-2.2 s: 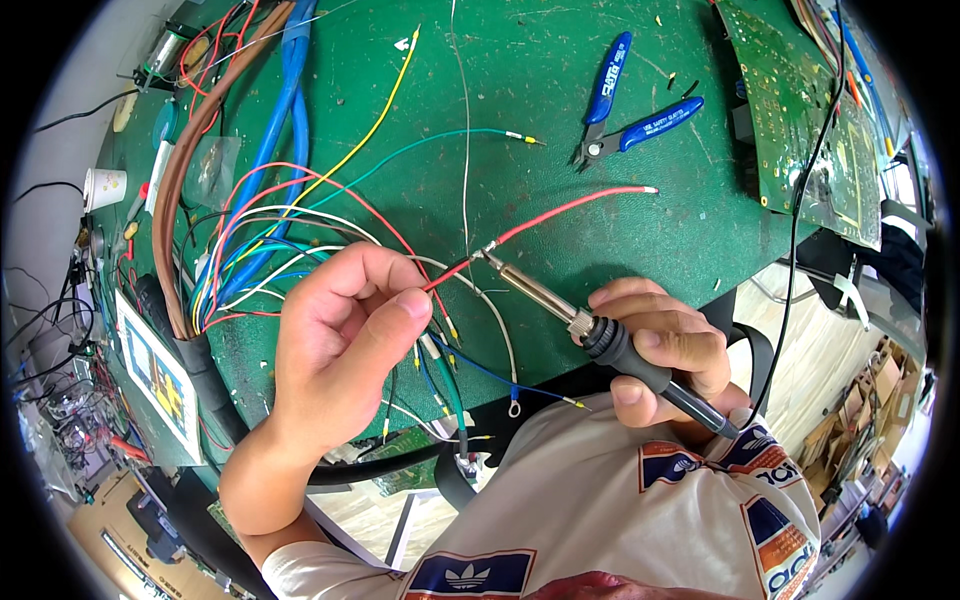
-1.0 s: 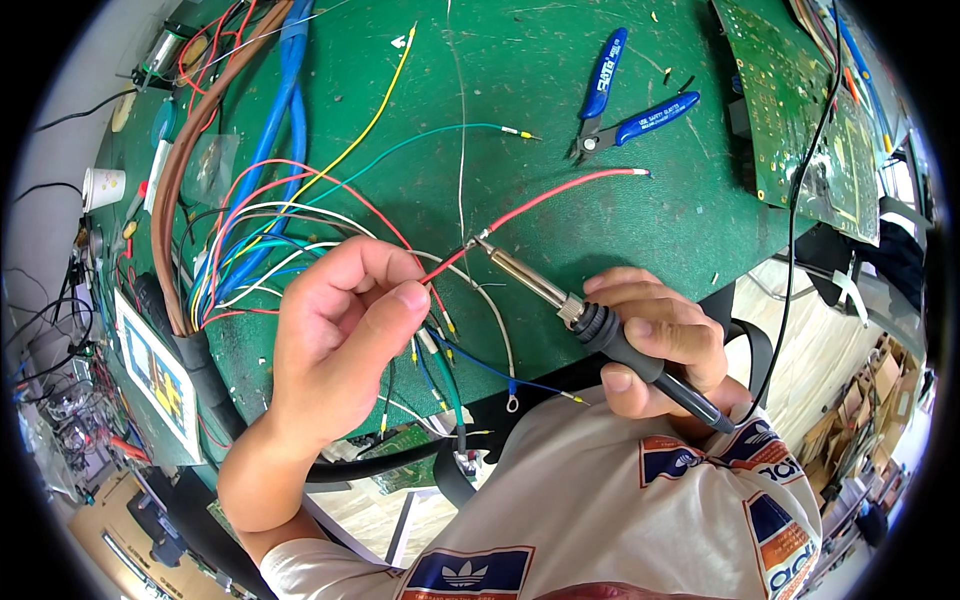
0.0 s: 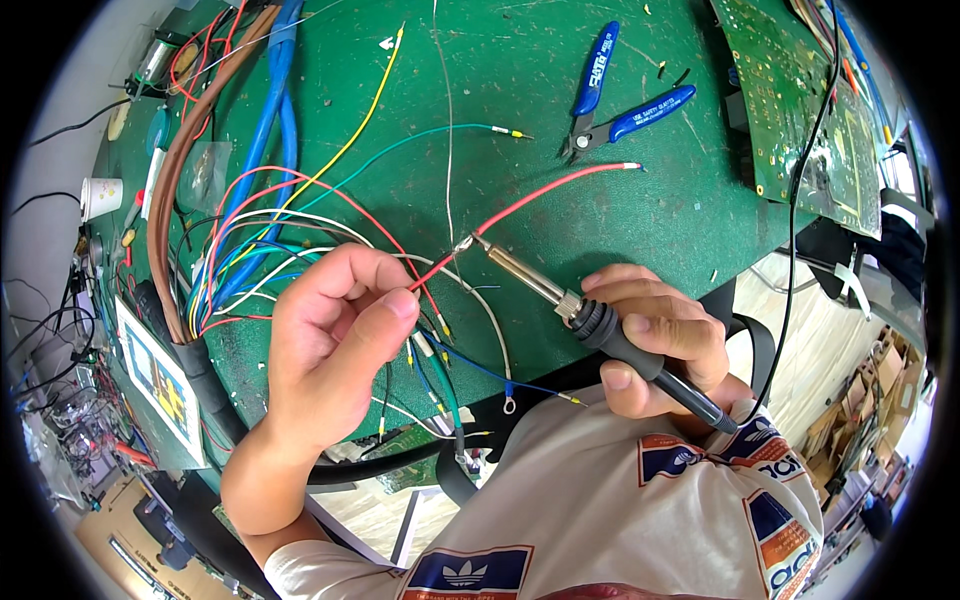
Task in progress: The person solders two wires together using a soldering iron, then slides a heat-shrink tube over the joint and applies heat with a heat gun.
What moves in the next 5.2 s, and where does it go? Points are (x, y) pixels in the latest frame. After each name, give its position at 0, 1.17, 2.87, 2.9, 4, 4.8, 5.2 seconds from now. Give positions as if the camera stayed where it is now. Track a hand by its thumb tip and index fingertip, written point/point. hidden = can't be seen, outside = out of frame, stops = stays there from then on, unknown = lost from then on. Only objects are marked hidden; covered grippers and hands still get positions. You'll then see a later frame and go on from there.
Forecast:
soldering iron with gray-black handle: (595, 325) (611, 310) (624, 186) (624, 187) (650, 222) (642, 218) (640, 218)
spliced red wire: (465, 243) (464, 242) (504, 279) (504, 277) (520, 305) stops
left hand: (405, 292)/(402, 300) (408, 299)/(403, 299) (428, 328)/(412, 301) (428, 326)/(413, 299) (432, 334)/(424, 308) (424, 357)/(432, 330) (429, 329)/(425, 317)
right hand: (595, 372)/(632, 324) (605, 366)/(643, 310) (585, 260)/(587, 239) (586, 261)/(587, 240) (616, 322)/(602, 279) stops

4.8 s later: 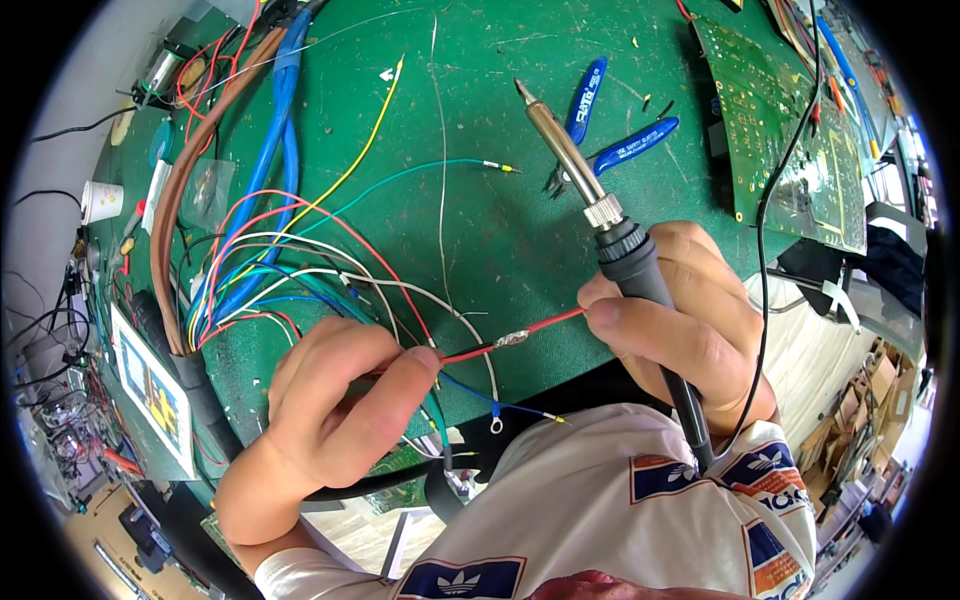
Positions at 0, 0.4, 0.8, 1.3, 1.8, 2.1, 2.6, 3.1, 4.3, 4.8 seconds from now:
soldering iron with gray-black handle: (626, 250) (624, 250) (612, 242) (593, 221) (691, 297) (627, 348) (627, 361) (616, 367) (608, 369) (606, 372)
spliced red wire: (511, 339) (509, 334) (502, 324) (499, 311) (499, 296) (496, 291) (501, 297) (498, 301) (495, 299) (490, 301)
left hand: (418, 379)/(428, 354) (424, 353)/(421, 342) (436, 353)/(424, 344) (432, 343)/(424, 342) (436, 324)/(427, 322) (433, 320)/(428, 322) (438, 326)/(428, 329) stops
right hand: (602, 350)/(586, 306) (600, 346)/(585, 305) (588, 304)/(592, 291) (582, 304)/(570, 268) (772, 422)/(734, 294) (650, 431)/(656, 359) (624, 405)/(664, 360) (612, 409)/(651, 361) (600, 409)/(641, 374) (599, 409)/(638, 376)

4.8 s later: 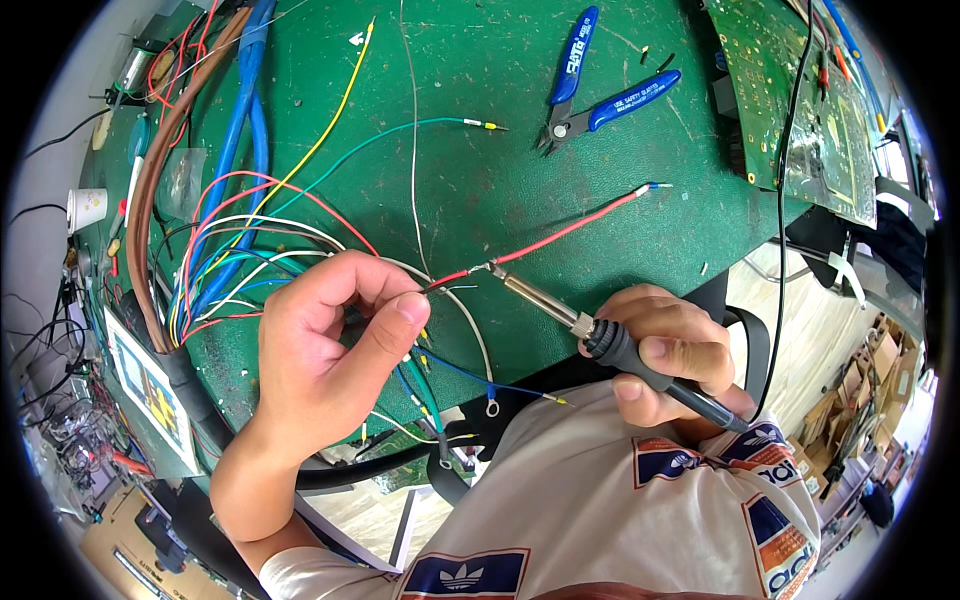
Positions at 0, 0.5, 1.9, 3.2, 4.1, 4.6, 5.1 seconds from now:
soldering iron with gray-black handle: (610, 343) (597, 344) (586, 346) (701, 197) (686, 183) (690, 189) (675, 188)
spliced red wire: (480, 268) (477, 258) (465, 255) (484, 272) (507, 305) (508, 299) (494, 277)
left hand: (419, 302)/(411, 305) (416, 299)/(409, 300) (402, 293)/(399, 293) (417, 312)/(408, 307) (435, 347)/(422, 329) (426, 335)/(410, 315) (405, 307)/(405, 280)
right hand: (604, 384)/(646, 348) (589, 378)/(632, 353) (578, 375)/(620, 361) (624, 280)/(643, 270) (606, 263)/(631, 258) (602, 262)/(635, 262) (593, 263)/(633, 263)

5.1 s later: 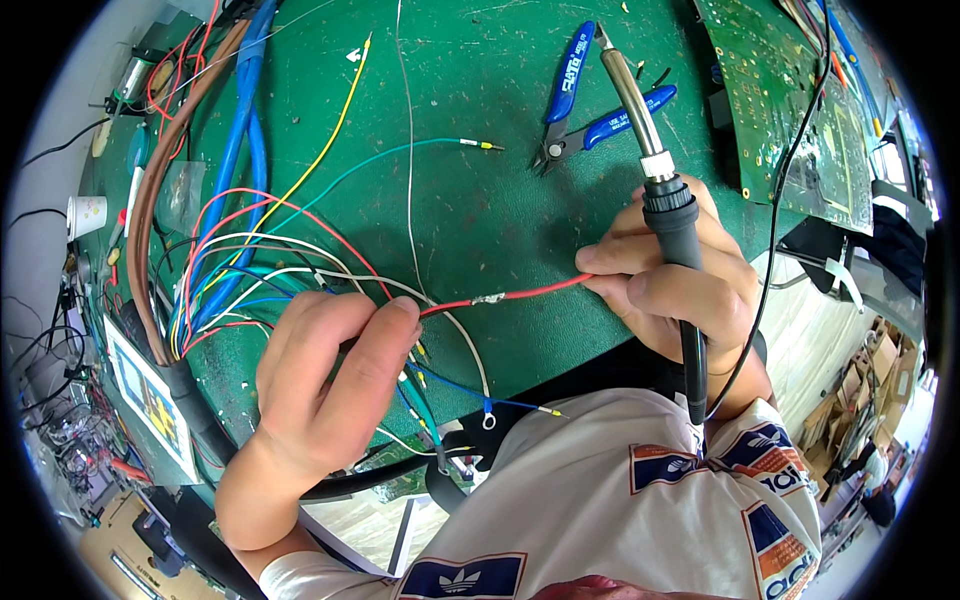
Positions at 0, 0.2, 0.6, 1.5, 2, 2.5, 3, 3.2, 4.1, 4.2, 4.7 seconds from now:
soldering iron with gray-black handle: (670, 208) (671, 199) (658, 190) (647, 189) (627, 185) (614, 178) (659, 319) (620, 336) (603, 356) (603, 356) (597, 363)
spliced red wire: (489, 298) (489, 297) (494, 301) (497, 303) (483, 282) (486, 289) (481, 274) stops
left hand: (402, 326)/(401, 301) (404, 329)/(399, 303) (420, 336)/(412, 324) (418, 352)/(414, 332) (404, 321)/(396, 310) (415, 332)/(401, 324) (407, 321)/(399, 324) (407, 322)/(400, 324) unknown
right hand: (588, 283)/(627, 285) (588, 279)/(629, 276) (590, 267)/(620, 266) (590, 265)/(614, 265) (589, 274)/(598, 260) (573, 279)/(585, 246) (711, 451)/(700, 335) (645, 425)/(658, 352) (598, 397)/(640, 358) (598, 398)/(639, 359) (592, 403)/(632, 370)

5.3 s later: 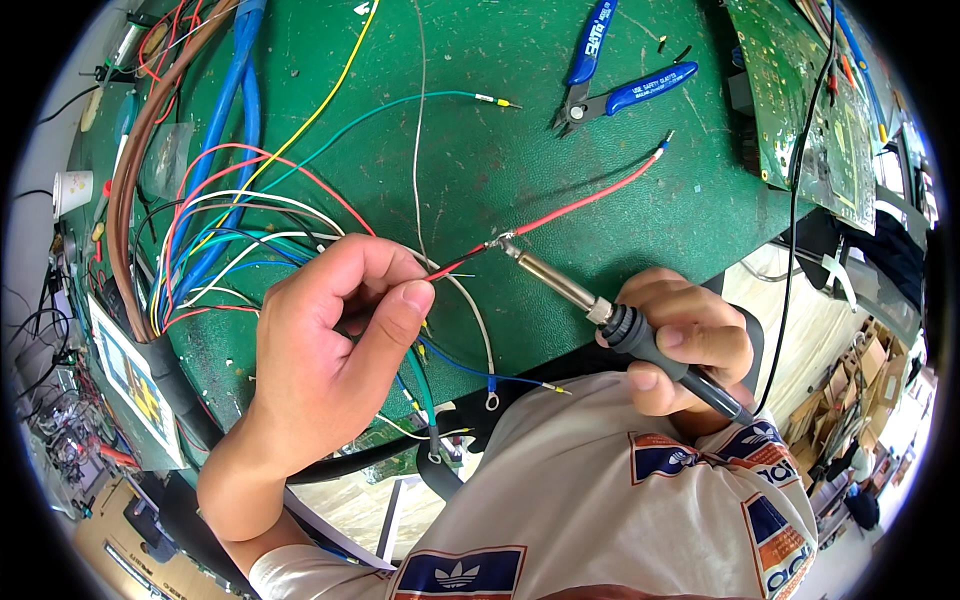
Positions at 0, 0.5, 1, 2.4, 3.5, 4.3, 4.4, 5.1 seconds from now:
soldering iron with gray-black handle: (629, 330) (628, 323) (618, 331) (610, 333) (624, 330) (605, 334) (603, 337) (642, 323)
left hand: (421, 288)/(410, 288) (423, 290)/(409, 290) (423, 295)/(411, 289) (415, 297)/(404, 292) (409, 298)/(399, 296) (405, 296)/(397, 297) (405, 295)/(396, 296) (409, 305)/(396, 291)
right hand: (619, 376)/(665, 337) (622, 370)/(669, 327) (613, 374)/(660, 332) (605, 373)/(650, 339) (616, 377)/(665, 340) (599, 375)/(642, 344) (595, 375)/(640, 350) (626, 380)/(681, 337)

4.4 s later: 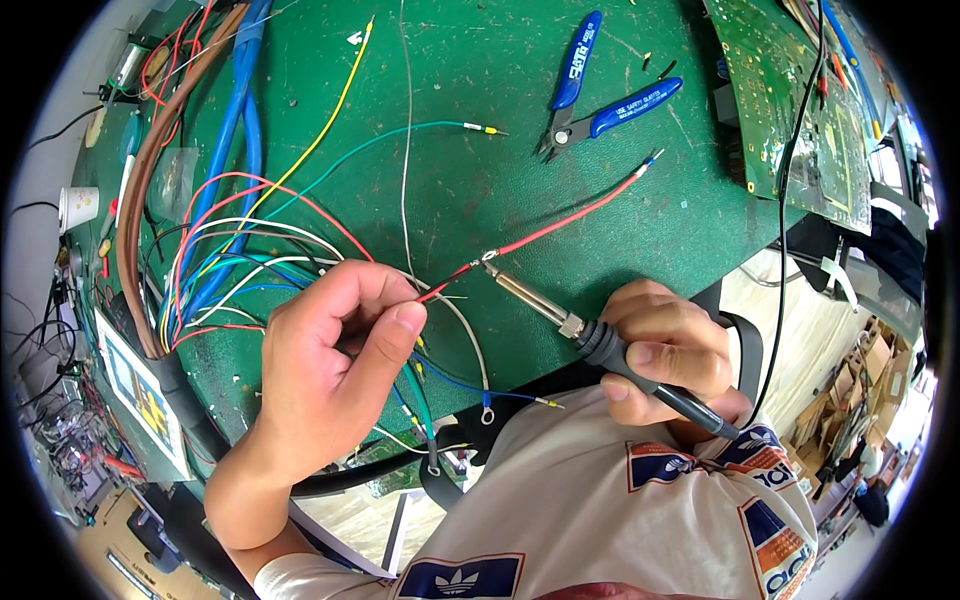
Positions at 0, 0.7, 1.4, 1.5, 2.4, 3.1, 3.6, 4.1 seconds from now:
soldering iron with gray-black handle: (600, 343) (637, 330) (641, 327) (642, 327) (645, 322) (671, 194) (623, 162) (629, 178)
spliced red wire: (485, 258) (492, 265) (498, 272) (499, 272) (509, 283) stops
left hand: (411, 308)/(403, 309) (416, 317)/(403, 304) (428, 321)/(416, 307) (428, 321)/(417, 308) (435, 327)/(417, 311) (426, 322)/(415, 311) (422, 314)/(409, 303) (413, 319)/(410, 297)
right hand: (594, 381)/(635, 355) (623, 384)/(674, 342) (627, 380)/(677, 335) (626, 381)/(676, 336) (629, 383)/(677, 334) (604, 287)/(626, 262) (580, 249)/(586, 241) (615, 283)/(605, 257)

